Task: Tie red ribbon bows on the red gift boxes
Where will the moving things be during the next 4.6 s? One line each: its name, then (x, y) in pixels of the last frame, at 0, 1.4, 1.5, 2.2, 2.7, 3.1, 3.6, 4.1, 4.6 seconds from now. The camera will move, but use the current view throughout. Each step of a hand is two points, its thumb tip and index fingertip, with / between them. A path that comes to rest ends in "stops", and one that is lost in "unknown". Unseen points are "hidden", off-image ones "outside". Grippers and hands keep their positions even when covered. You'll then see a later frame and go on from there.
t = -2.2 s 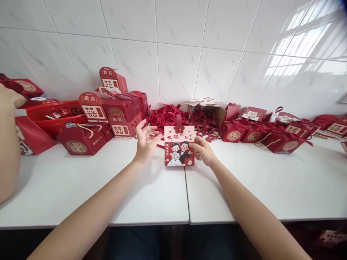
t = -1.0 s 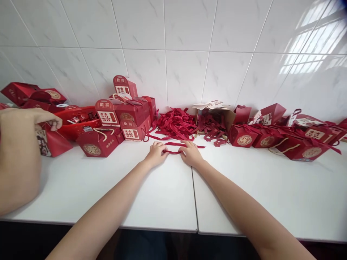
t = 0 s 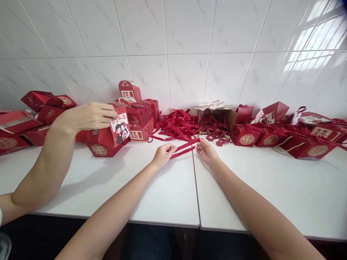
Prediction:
red gift box with cartoon wedding couple: (116, 131) (128, 139) (131, 138) (176, 148) (177, 148) (175, 149) stops
long red ribbon: (184, 149) (201, 154) (197, 150) stops
left hand: (177, 148)/(177, 151) (125, 132)/(122, 134) (129, 132)/(126, 134) (172, 141)/(169, 139) (173, 140)/(170, 142) (171, 138)/(167, 140) stops
right hand: (199, 138)/(201, 141) (233, 136)/(225, 142) (237, 138)/(229, 140) (221, 131)/(220, 129) (210, 130)/(211, 130) (210, 137)/(210, 135) (215, 137)/(214, 146) (212, 139)/(210, 135) (204, 143)/(201, 137)

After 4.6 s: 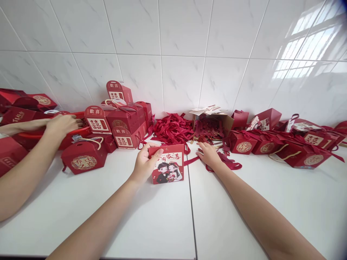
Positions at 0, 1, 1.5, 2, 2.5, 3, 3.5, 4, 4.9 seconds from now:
red gift box with cartoon wedding couple: (168, 164) (167, 166) (166, 167) (161, 169) (159, 174) (161, 172) (162, 171) (165, 170) (186, 164)
small dark red bow: hidden (197, 117) (184, 156) (170, 163) (169, 162) (169, 157) (167, 155) (166, 153) (164, 158)
left hand: (164, 150)/(159, 150) (162, 151)/(159, 152) (163, 154)/(162, 152) (162, 160)/(170, 155) (163, 157)/(167, 153) (161, 154)/(162, 143) (160, 155)/(159, 139) (161, 155)/(164, 144) (172, 159)/(169, 157)
right hand: (199, 151)/(196, 144) (199, 120)/(201, 108) (187, 152)/(184, 155) (170, 160)/(165, 163) (168, 158)/(163, 158) (165, 152)/(161, 152) (166, 153)/(163, 152) (165, 150)/(167, 145) (188, 157)/(196, 157)

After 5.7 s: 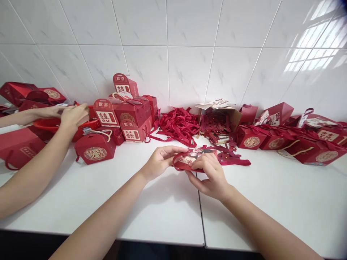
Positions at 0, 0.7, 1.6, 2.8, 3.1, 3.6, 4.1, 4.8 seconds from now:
red gift box with cartoon wedding couple: (195, 158) (196, 157) (196, 156) (195, 157) (195, 157) (194, 158) (194, 160) (188, 163)
small dark red bow: (181, 163) (183, 163) (184, 163) (184, 161) (183, 165) (185, 167) (185, 160) (185, 153)
left hand: (183, 158)/(187, 153) (187, 158)/(189, 157) (186, 158)/(189, 156) (184, 167)/(190, 160) (187, 165)/(189, 163) (187, 164)/(188, 166) (187, 163)/(188, 156) (181, 156)/(180, 146)
right hand: (190, 170)/(192, 171) (191, 168)/(194, 168) (191, 167)/(192, 167) (193, 165)/(195, 162) (194, 164)/(189, 159) (194, 164)/(191, 163) (195, 164)/(193, 165) (198, 163)/(197, 156)

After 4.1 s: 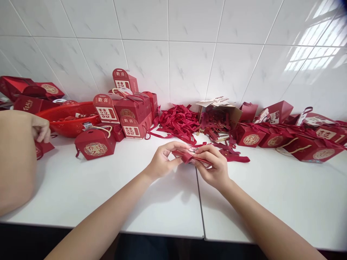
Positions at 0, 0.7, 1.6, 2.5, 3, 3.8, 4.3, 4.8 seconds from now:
red gift box with cartoon wedding couple: (194, 155) (188, 159) (278, 121) stops
long red ribbon: hidden hidden (204, 146) (189, 153) (188, 144) (213, 147) (205, 147) (203, 149)
small dark red bow: (185, 156) (186, 149) hidden hidden hidden hidden hidden hidden
red gift box with rope handles and rounded flaps: (43, 148) (43, 148) (43, 148) (43, 148) (43, 148) (128, 134) (130, 135) (137, 138)
left hand: (188, 158)/(189, 152) (182, 152)/(180, 142) (178, 154)/(177, 140) (180, 150)/(178, 157) (120, 107)/(129, 118) (91, 139)/(101, 137) (90, 134)/(101, 132) (134, 130)/(126, 123)
right hand: (195, 160)/(193, 160) (198, 159)/(197, 152) (209, 147)/(211, 141) (197, 153)/(196, 154) (216, 137)/(224, 152) (254, 136)/(255, 134) (225, 145)/(232, 142) (213, 155)/(210, 148)

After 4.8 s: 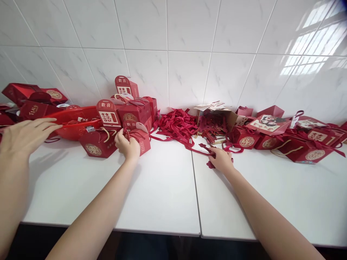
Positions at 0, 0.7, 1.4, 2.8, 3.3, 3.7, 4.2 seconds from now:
long red ribbon: (201, 151) (225, 148) (240, 154) (227, 150) (230, 155) (232, 156) (234, 157)
red gift box with rope handles and rounded flaps: (138, 140) (173, 157) (177, 162) (177, 162) (178, 163) stops
left hand: (135, 133)/(128, 127) (165, 140)/(169, 137) (159, 137)/(156, 137) (169, 161)/(176, 162) (177, 148)/(182, 147) (182, 148)/(186, 146) (183, 148)/(189, 145)
right hand: (211, 156)/(207, 150) (237, 142)/(247, 136) (214, 149)/(209, 143) (205, 143)/(204, 148) (198, 146)/(200, 154) stops

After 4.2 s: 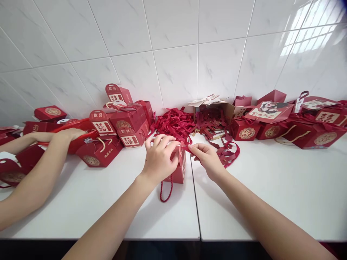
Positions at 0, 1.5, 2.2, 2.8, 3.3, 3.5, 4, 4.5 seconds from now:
long red ribbon: (229, 154) (169, 173) (162, 177) (163, 177) (164, 177) (164, 178) (163, 177) (164, 171)
red gift box with rope handles and rounded flaps: (173, 163) (177, 198) (176, 209) (174, 212) (174, 212) (173, 214) (170, 216) (174, 217)
left hand: (175, 150)/(180, 146) (161, 177)/(159, 159) (165, 186)/(158, 165) (157, 171)/(160, 179) (155, 172)/(159, 178) (150, 176)/(148, 182) (157, 170)/(156, 182) (127, 181)/(128, 183)
right hand: (188, 145)/(191, 154) (174, 169)/(177, 179) (168, 173)/(168, 183) (171, 175)/(172, 185) (170, 174)/(171, 181) (169, 172)/(170, 177) (168, 172)/(169, 178) (204, 163)/(203, 166)

